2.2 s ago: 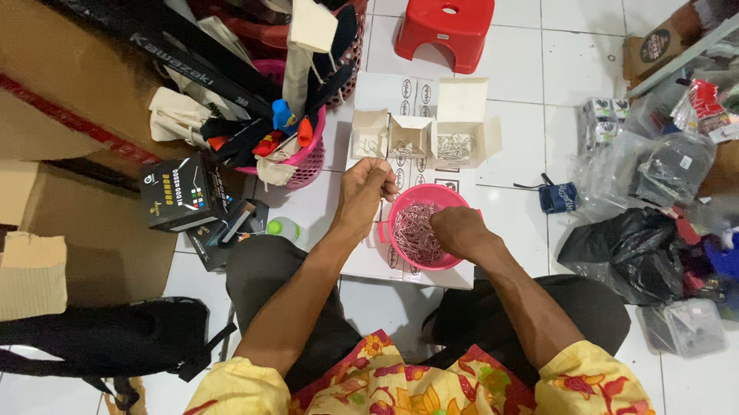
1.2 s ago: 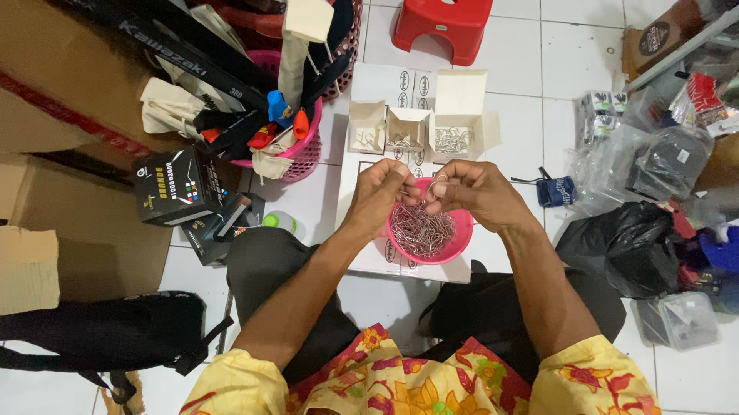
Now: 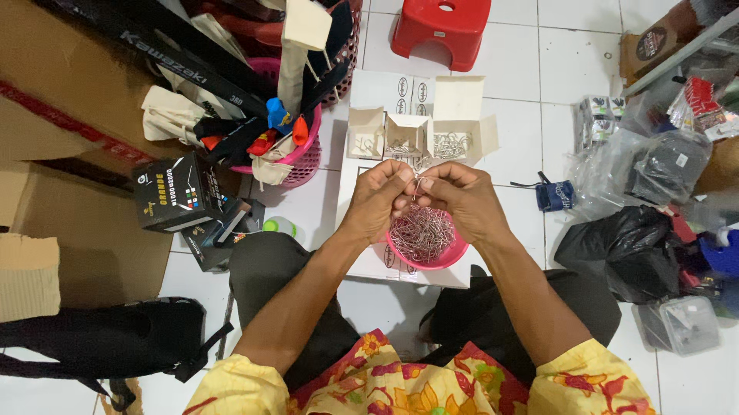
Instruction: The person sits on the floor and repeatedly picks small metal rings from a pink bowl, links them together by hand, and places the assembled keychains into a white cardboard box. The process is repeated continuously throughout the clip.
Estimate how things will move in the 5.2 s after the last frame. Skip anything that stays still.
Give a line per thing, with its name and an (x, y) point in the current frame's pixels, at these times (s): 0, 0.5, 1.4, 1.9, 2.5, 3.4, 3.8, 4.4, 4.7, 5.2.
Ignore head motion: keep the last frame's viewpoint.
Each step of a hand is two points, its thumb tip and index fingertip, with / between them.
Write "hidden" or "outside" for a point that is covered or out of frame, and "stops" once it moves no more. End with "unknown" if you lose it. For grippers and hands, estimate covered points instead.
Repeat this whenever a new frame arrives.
small bunch of silver metal hooks: (416, 188) (412, 177) (400, 163) (322, 134) (324, 130) (368, 152) (368, 148) (378, 125) hidden hidden
left hand: (410, 170)/(410, 177) (396, 162)/(399, 168) (383, 155)/(386, 168) (312, 129)/(316, 133) (317, 132)/(321, 135) (357, 149)/(361, 154) (360, 150)/(364, 155) (321, 133)/(324, 137) (319, 133)/(323, 138) (341, 138)/(346, 146)
right hand: (422, 182)/(423, 177) (434, 166)/(434, 161) (422, 155)/(426, 151) (403, 147)/(401, 143) (368, 138)/(369, 136) (380, 141)/(378, 138) (374, 143)/(374, 141) (392, 139)/(388, 140) (364, 143)/(362, 141) (359, 126)/(344, 114)

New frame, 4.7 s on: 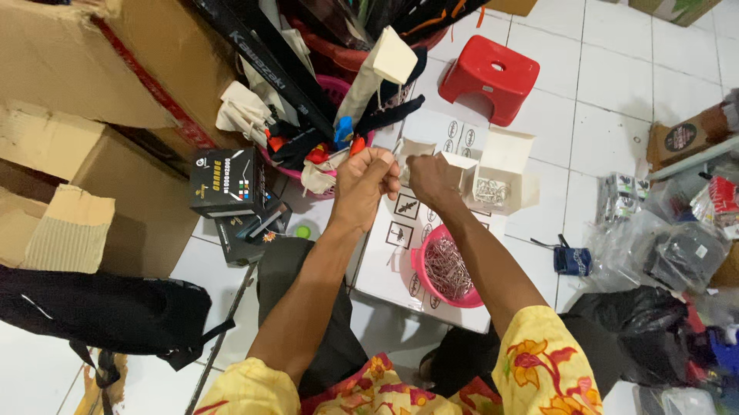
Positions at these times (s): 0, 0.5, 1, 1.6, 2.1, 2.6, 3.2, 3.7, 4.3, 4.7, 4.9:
small bunch of silver metal hooks: hidden hidden hidden hidden (472, 252) (485, 255) (480, 246) (483, 244) (482, 233) (486, 232) (489, 224)
left hand: (391, 157)/(393, 163) (410, 166)/(412, 174) (436, 187)/(439, 196) (437, 185)/(439, 194) (440, 188)/(443, 196) (461, 204)/(463, 212) (472, 227)/(472, 232) (479, 230)/(481, 234) (475, 215)/(475, 220) stops
right hand: (416, 174)/(413, 172) (436, 159)/(425, 146) (452, 260)/(452, 258) (467, 268)/(455, 253) (473, 255)/(470, 246) (486, 243)/(485, 242) (493, 236)/(491, 235) (492, 234)/(493, 229) (497, 231)/(495, 224) (500, 231)/(503, 223) (500, 230)/(504, 224)

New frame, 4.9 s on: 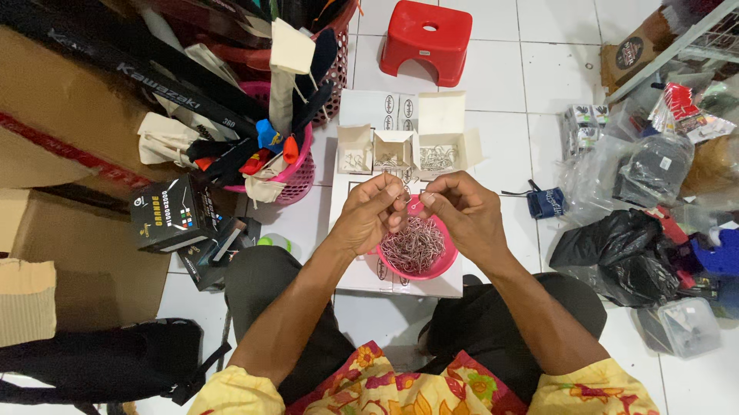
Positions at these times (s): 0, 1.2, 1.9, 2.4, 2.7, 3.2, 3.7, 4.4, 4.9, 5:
small bunch of silver metal hooks: (415, 194) (405, 190) (362, 173) (311, 154) (301, 152) (318, 156) (332, 157) (359, 165) (317, 152) (343, 163)
left hand: (398, 187)/(400, 192) (392, 188)/(394, 191) (358, 168)/(360, 173) (300, 152)/(306, 155) (290, 152)/(297, 156) (309, 153)/(315, 158) (323, 154)/(328, 160) (346, 162)/(352, 165) (306, 145)/(311, 150) (335, 155)/(340, 164)
right hand: (425, 197)/(428, 190) (417, 198)/(421, 182) (412, 174)/(413, 174) (366, 149)/(367, 148) (362, 158)/(355, 148) (349, 146)/(342, 139) (412, 127)/(406, 134) (374, 167)/(373, 173) (410, 133)/(411, 133) (390, 150)/(390, 142)

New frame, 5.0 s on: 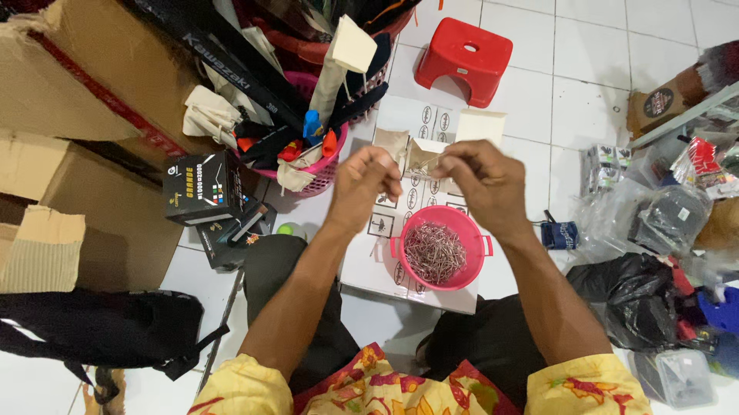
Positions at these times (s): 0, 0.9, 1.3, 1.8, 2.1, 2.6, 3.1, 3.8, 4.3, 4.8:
small bunch of silver metal hooks: (393, 165) (417, 173) (416, 176) (414, 174) (405, 173) (387, 157) hidden hidden hidden hidden
left hand: (387, 156)/(390, 166) (407, 174)/(409, 180) (409, 178)/(410, 184) (407, 177)/(407, 183) (393, 170)/(395, 176) (347, 146)/(351, 152) (343, 142)/(348, 150) (376, 153)/(378, 161) (412, 177)/(414, 185) (430, 194)/(434, 199)
right hand: (447, 160)/(448, 151) (424, 171)/(426, 162) (425, 177)/(425, 165) (419, 173)/(420, 167) (416, 171)/(415, 157) (398, 158)/(394, 157) (410, 160)/(416, 162) (436, 250)/(433, 246) (462, 237)/(455, 227) (472, 228)/(467, 228)

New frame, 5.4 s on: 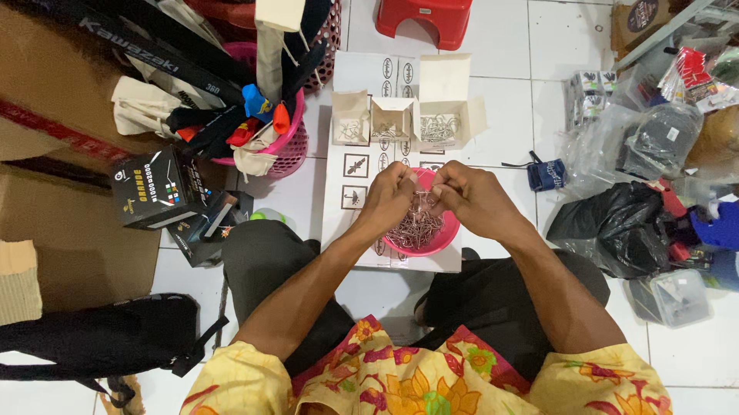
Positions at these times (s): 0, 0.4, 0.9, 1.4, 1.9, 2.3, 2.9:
small bunch of silver metal hooks: (424, 198) (425, 196) (427, 192) (427, 187) (417, 180) (422, 172) (425, 174)
left hand: (415, 179)/(418, 185) (411, 175)/(415, 179) (412, 187)/(417, 191) (417, 175)/(421, 181) (403, 159)/(408, 163) (410, 164)/(413, 170) (417, 173)/(418, 178)
right hand: (436, 193)/(432, 191) (439, 189)/(435, 187) (441, 189)/(438, 188) (436, 180)/(434, 177) (444, 188)/(436, 180) (440, 176)/(432, 171) (438, 169)/(441, 160)

